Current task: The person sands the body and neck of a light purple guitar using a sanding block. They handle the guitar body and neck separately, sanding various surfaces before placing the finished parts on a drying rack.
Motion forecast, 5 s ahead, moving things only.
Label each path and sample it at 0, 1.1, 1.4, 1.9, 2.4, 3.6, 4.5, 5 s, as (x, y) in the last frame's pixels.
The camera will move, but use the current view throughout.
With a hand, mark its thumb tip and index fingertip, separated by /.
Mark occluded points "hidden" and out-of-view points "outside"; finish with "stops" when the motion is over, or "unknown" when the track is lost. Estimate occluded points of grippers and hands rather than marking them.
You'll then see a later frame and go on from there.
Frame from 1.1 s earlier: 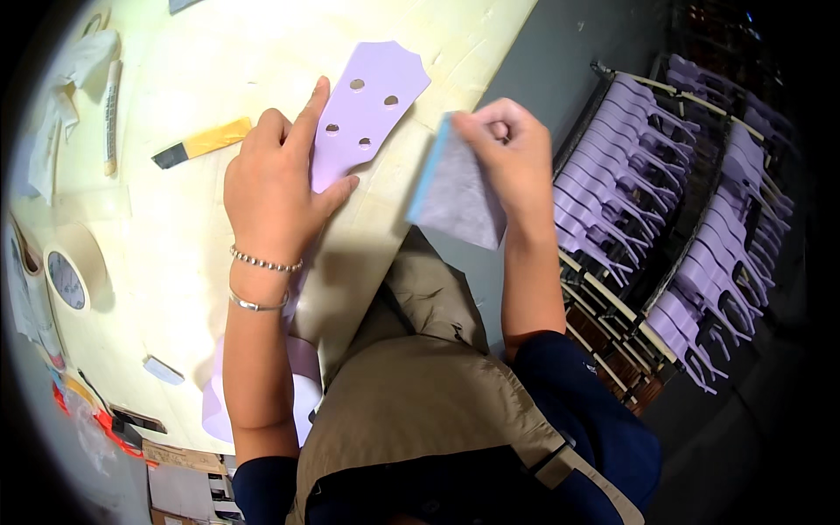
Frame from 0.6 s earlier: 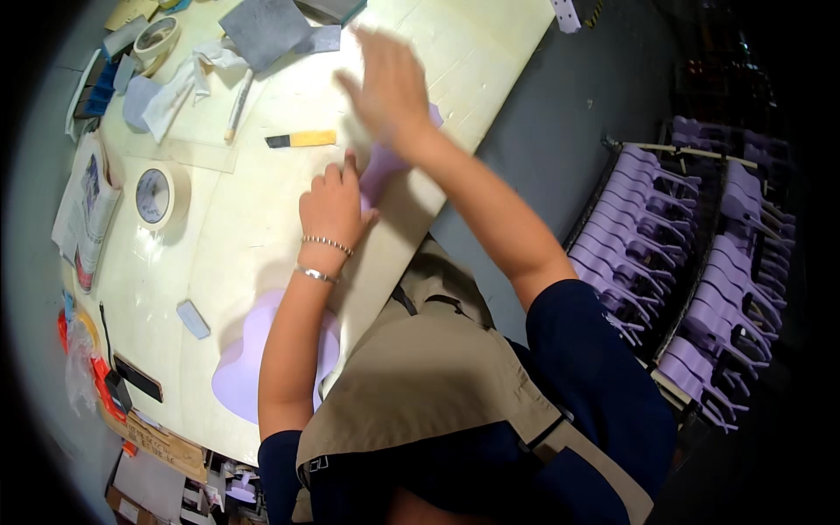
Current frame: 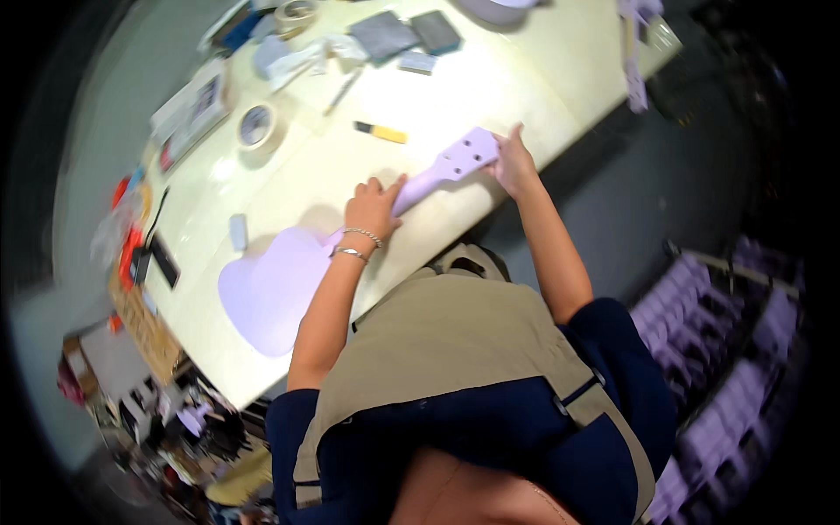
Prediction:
light purple ukulele: (336, 240) outside outside (603, 474) (679, 449) (676, 471) hidden hidden
left hand: (398, 224)/(403, 177) outside outside (609, 505)/(604, 502) (699, 472)/(699, 469) outside (558, 344)/(536, 349) (600, 184)/(589, 176)
right hand: (520, 119)/(485, 127) (325, 292)/(329, 298) (329, 333)/(338, 335) (387, 367)/(395, 362) (439, 387)/(444, 381) (508, 448)/(517, 445) (624, 255)/(596, 304) (687, 140)/(667, 134)

